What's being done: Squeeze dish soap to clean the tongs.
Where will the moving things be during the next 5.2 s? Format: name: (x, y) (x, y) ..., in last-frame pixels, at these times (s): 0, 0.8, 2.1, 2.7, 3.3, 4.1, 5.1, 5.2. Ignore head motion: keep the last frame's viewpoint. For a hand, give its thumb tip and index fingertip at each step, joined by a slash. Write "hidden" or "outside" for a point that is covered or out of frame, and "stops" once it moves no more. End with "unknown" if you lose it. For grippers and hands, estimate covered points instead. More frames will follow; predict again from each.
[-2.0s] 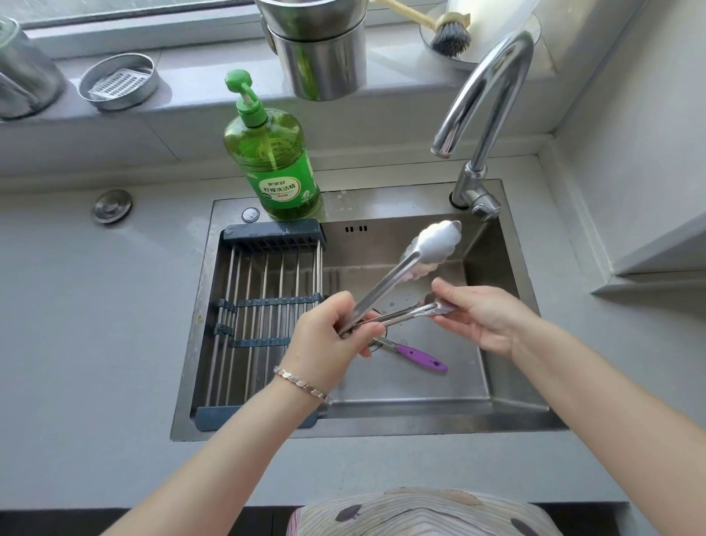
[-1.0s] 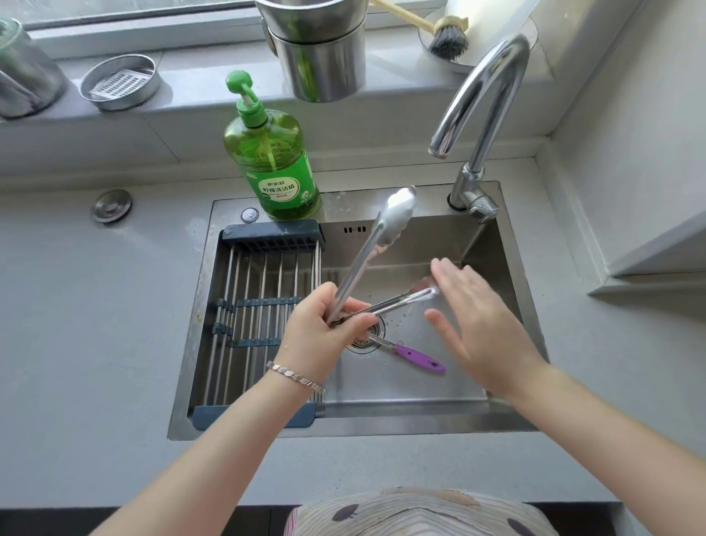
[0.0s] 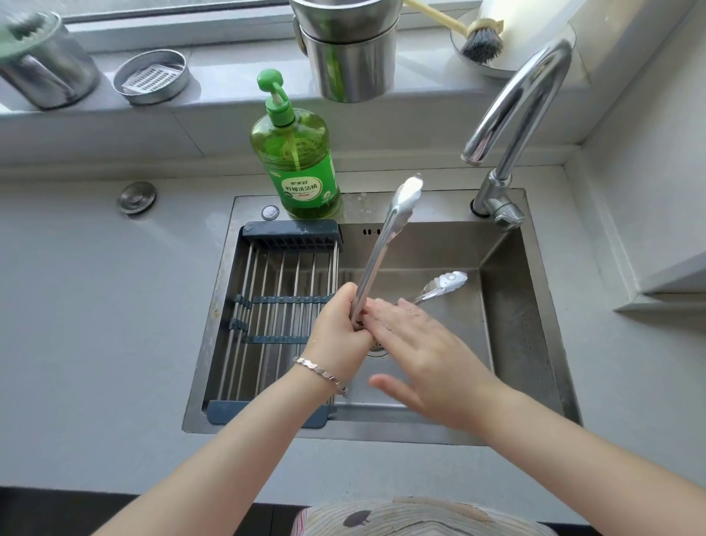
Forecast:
steel tongs: (381, 265) (293, 216) (346, 200) (407, 231) (401, 278) (417, 261) (394, 284) (414, 272)
left hand: (374, 324)/(369, 314) (293, 233)/(289, 235) (324, 226)/(330, 221) (394, 279)/(394, 271) (409, 283)/(390, 298) (403, 316)/(414, 302) (367, 266)/(388, 298) (371, 265)/(403, 288)
right hand: (363, 364)/(369, 315) (269, 83)/(283, 113) (279, 202)/(273, 214) (346, 328)/(355, 258) (395, 303)/(398, 252) (380, 354)/(371, 271) (391, 335)/(390, 256) (372, 365)/(370, 283)

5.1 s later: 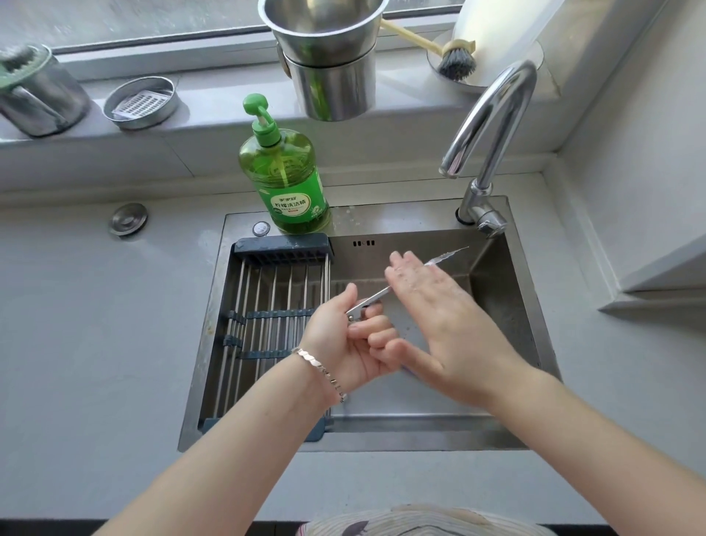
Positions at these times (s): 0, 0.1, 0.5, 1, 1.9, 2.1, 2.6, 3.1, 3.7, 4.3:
steel tongs: (381, 294) (400, 281) (398, 297) (388, 304) (404, 295) (415, 296) (396, 300) (388, 294) (408, 314) (395, 300)
left hand: (355, 277)/(375, 308) (358, 276)/(389, 298) (387, 290)/(384, 325) (399, 331)/(374, 340) (399, 335)/(391, 341) (392, 338)/(415, 272) (398, 330)/(395, 350) (387, 324)/(388, 340) (397, 334)/(367, 350) (386, 330)/(382, 347)
right hand: (377, 344)/(376, 267) (360, 374)/(357, 294) (407, 329)/(396, 267) (384, 386)/(384, 306) (459, 280)/(457, 279) (463, 291)/(455, 286) (450, 302)/(444, 273) (446, 320)/(448, 291) (440, 339)/(451, 345) (450, 319)/(439, 316)

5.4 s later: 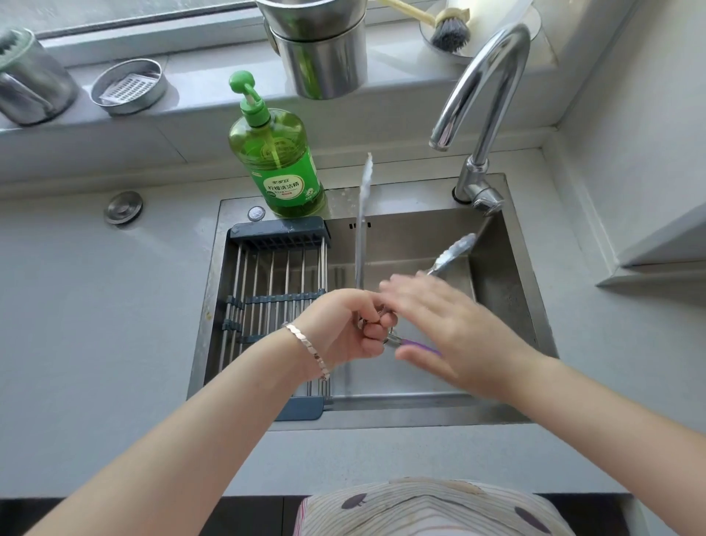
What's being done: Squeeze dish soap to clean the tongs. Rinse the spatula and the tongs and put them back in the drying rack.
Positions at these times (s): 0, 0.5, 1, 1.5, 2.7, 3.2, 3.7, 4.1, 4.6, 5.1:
steel tongs: (375, 271) (375, 273) (397, 255) (382, 253) (415, 199) (402, 225) (391, 237) (413, 218) (405, 225) (423, 203)
left hand: (376, 328)/(392, 318) (372, 304)/(385, 298) (364, 309)/(378, 308) (372, 306)/(389, 292) (409, 204)/(407, 232) (400, 238)/(401, 268) (386, 268)/(396, 271) (409, 229)/(406, 281) (403, 239)/(415, 253) (427, 214)/(424, 229)
right hand: (383, 346)/(386, 293) (375, 343)/(371, 282) (379, 338)/(375, 293) (449, 284)/(444, 270) (483, 213)/(476, 224) (405, 212)/(397, 212) (393, 207)/(380, 199) (417, 200)/(395, 200) (406, 195)/(399, 190) (427, 212)/(414, 200)

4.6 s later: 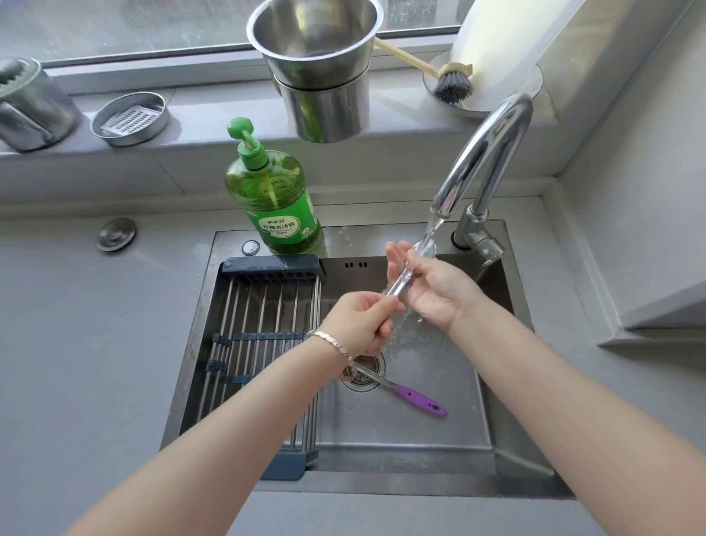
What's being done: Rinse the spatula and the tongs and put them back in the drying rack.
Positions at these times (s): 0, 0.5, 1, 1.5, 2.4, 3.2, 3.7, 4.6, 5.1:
steel tongs: (399, 283) (419, 259) (409, 272) (381, 307) (412, 290) (447, 275) (363, 371) (357, 421) (415, 393)
steel spatula with purple handle: (383, 380) (383, 380) (383, 380) (383, 380) (383, 380) (383, 380) (383, 380) (394, 366) (437, 368)
left hand: (397, 298)/(409, 315) (424, 271)/(419, 285) (394, 253)/(406, 282) (368, 323)/(377, 332) (412, 301)/(410, 343) (431, 282)/(427, 286) (361, 372)/(358, 368) (353, 371)/(358, 370) (428, 326)/(419, 340)
right hand: (402, 249)/(395, 245) (424, 266)/(411, 253) (434, 288)/(398, 299) (396, 261)/(383, 266) (408, 254)/(394, 260) (460, 241)/(455, 257) (411, 387)/(413, 391) (414, 384)/(423, 386) (428, 394)/(429, 407)

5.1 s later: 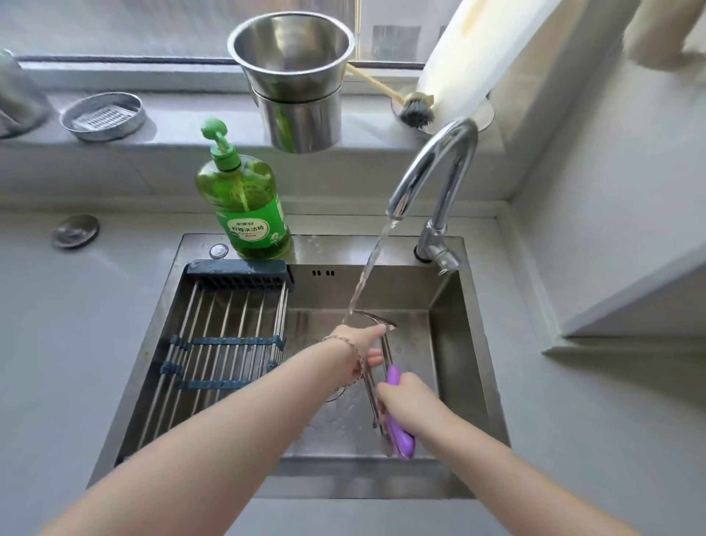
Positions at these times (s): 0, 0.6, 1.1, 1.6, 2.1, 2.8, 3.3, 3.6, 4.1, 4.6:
steel tongs: (371, 392) (300, 392) (283, 391) (282, 373) (293, 377) (311, 314) (302, 300) (302, 286) (280, 288) (262, 304)
steel spatula with purple handle: (389, 362) (295, 350) (300, 341) (316, 306) (334, 302) (325, 281) (309, 279) (308, 267) (286, 270) (280, 283)
left hand: (386, 327)/(378, 342) (323, 318)/(317, 344) (328, 325)/(308, 354) (331, 301)/(307, 329) (346, 306)/(359, 298) (280, 228)/(304, 238) (245, 225)/(278, 228) (244, 215)/(266, 220) (204, 234)/(227, 242) (193, 276)/(207, 278)
right hand: (382, 391)/(382, 401) (373, 318)/(379, 302) (336, 292)/(343, 263) (370, 255)/(393, 257) (355, 257)/(340, 260) (347, 302)/(347, 325) (342, 305)/(330, 309) (344, 295)/(353, 316) (335, 281)/(366, 303) (355, 259)/(375, 291)

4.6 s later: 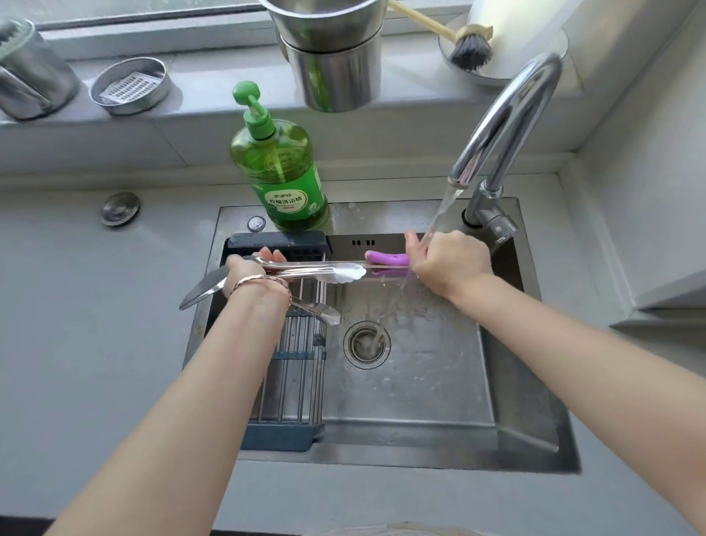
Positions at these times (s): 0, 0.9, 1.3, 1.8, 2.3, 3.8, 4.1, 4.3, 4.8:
steel tongs: (309, 283) (343, 293) (339, 301) (384, 330) (410, 415) hidden (327, 345) (373, 275) (413, 307)
steel spatula with purple handle: (331, 265) (360, 267) (349, 270) (389, 302) (412, 333) (359, 311) (409, 308) (428, 299) (426, 286)
left hand: (239, 256)/(253, 259) (309, 247)/(310, 248) (305, 262)/(304, 263) (368, 285)/(359, 281) (438, 344)/(426, 357) (340, 306)/(331, 305) (434, 298)/(390, 304) (379, 200)/(407, 239) (453, 255)/(438, 261)
right hand: (405, 232)/(425, 266) (408, 267)/(428, 310) (378, 249)/(424, 282) (403, 307)/(414, 337) (399, 340)/(383, 346) (393, 324)/(404, 272) (413, 311)/(406, 314) (419, 303)/(417, 322) (439, 300)/(427, 303)

